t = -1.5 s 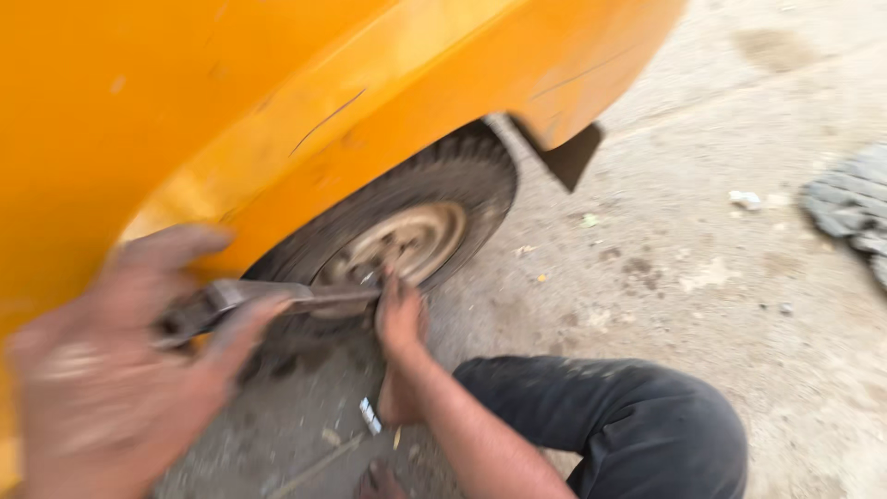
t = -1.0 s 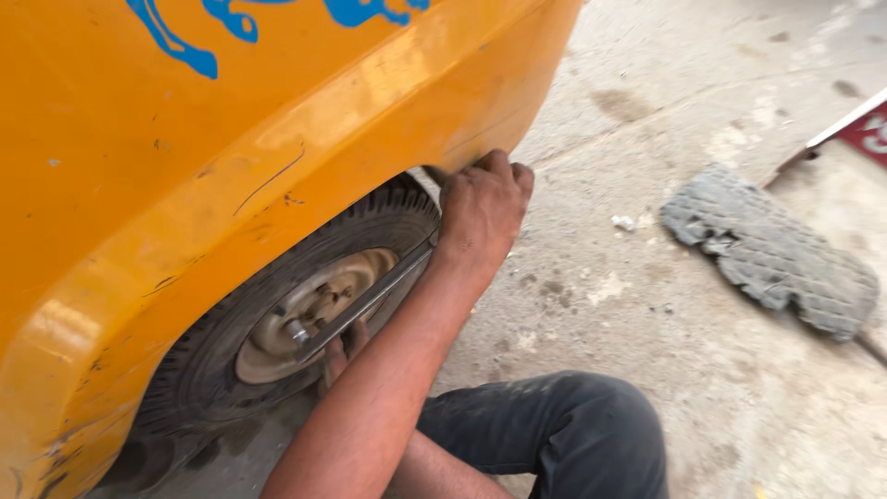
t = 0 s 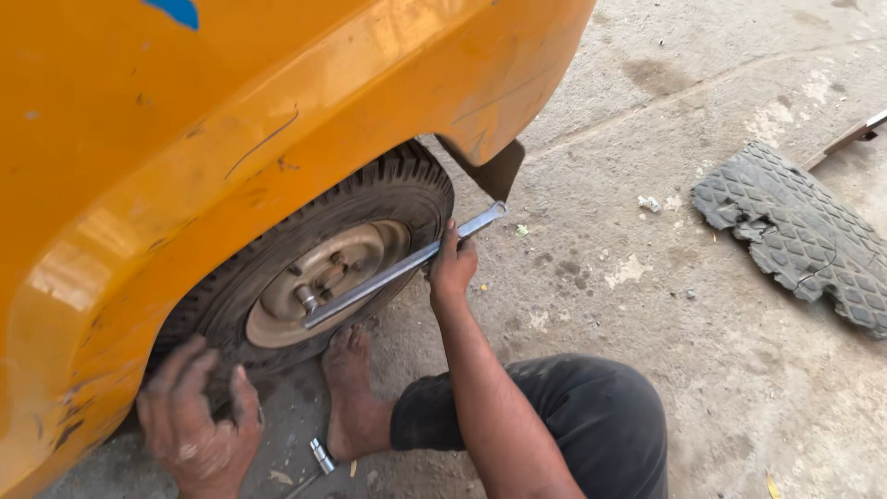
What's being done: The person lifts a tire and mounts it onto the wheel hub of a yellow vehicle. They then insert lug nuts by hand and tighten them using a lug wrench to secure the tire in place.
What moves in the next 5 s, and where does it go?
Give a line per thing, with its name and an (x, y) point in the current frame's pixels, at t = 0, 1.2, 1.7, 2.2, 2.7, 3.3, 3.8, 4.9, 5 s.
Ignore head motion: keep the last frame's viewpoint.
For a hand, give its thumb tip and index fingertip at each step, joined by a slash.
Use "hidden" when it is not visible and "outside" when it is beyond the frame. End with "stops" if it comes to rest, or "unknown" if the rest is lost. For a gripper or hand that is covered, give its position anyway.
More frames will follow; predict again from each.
long metal lug wrench: (402, 268) (429, 257) (339, 364) (349, 350) (343, 351) (339, 331) (305, 349) (342, 332) (325, 333)
left hand: (239, 365)/(212, 354) (244, 428)/(180, 375) (238, 421)/(326, 420) (331, 459)/(306, 453) (322, 432)/(304, 422) (316, 390)/(309, 371) (229, 347)/(176, 328) (258, 381)/(171, 384) (255, 361)/(137, 378)
right hand: (452, 224)/(446, 243) (408, 250)/(402, 251) (365, 333)/(353, 332) (393, 292)/(403, 290) (358, 278)/(354, 281) (344, 277)/(354, 274) (346, 276)/(349, 277) (366, 268)/(367, 285) (354, 267)/(352, 284)

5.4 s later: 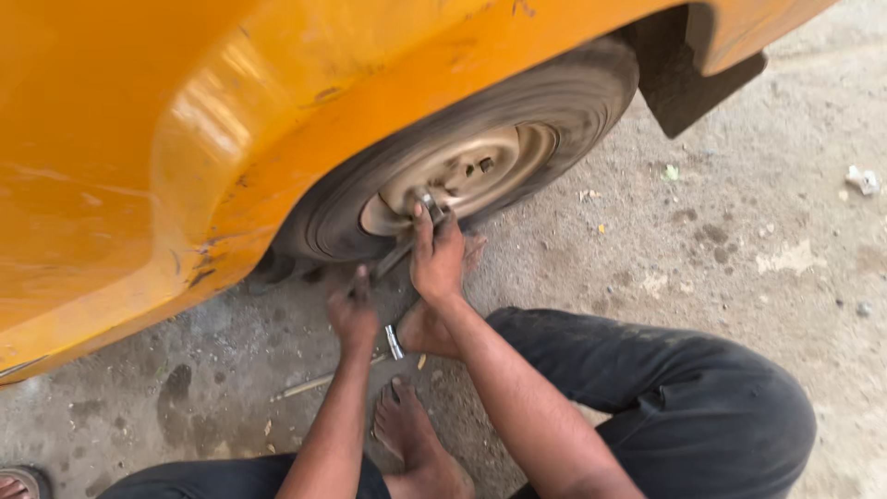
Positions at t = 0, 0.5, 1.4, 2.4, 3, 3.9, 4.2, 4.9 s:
long metal lug wrench: (398, 254) (446, 231) (420, 253) (437, 238) (459, 242) (449, 235) (436, 242) (436, 242)
left hand: (366, 268)/(356, 274) (378, 234)/(269, 226) (368, 257)/(266, 253) (342, 228)/(247, 219) (358, 233)/(281, 202) (351, 250)/(273, 241) (355, 221)/(288, 194) (326, 237)/(261, 216)
right hand: (422, 211)/(426, 199) (495, 172)/(482, 183) (451, 200)/(449, 202) (485, 192)/(489, 163) (517, 182)/(496, 196) (492, 173)/(477, 188) (495, 174)/(488, 168) (493, 176)/(474, 194)

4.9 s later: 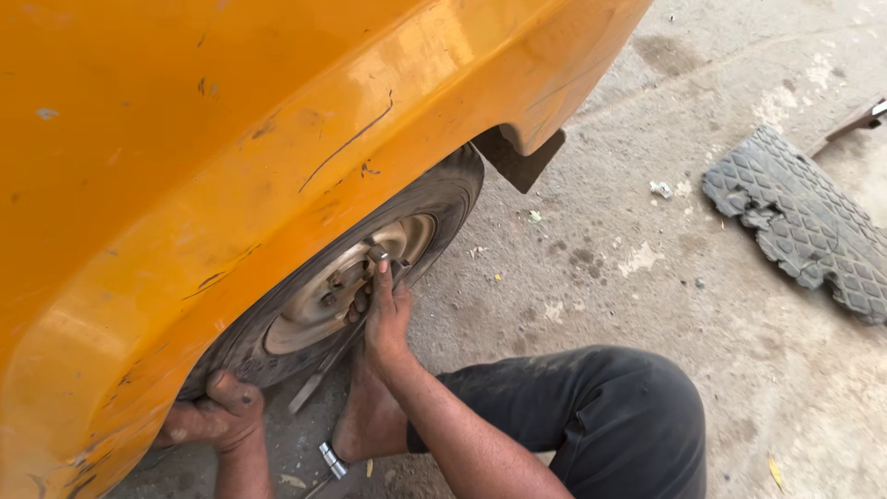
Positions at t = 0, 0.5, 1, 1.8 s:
long metal lug wrench: (346, 340) (352, 335) (347, 368) (318, 367)
black tire on beige rim: (349, 281) (344, 274) (348, 278) (355, 263)
left hand: (223, 373)/(135, 377) (237, 366)/(125, 380) (255, 339)/(155, 341) (296, 423)/(278, 421)
right hand: (384, 262)/(371, 282) (370, 256)/(359, 278) (382, 286)/(365, 292) (336, 297)/(322, 320)

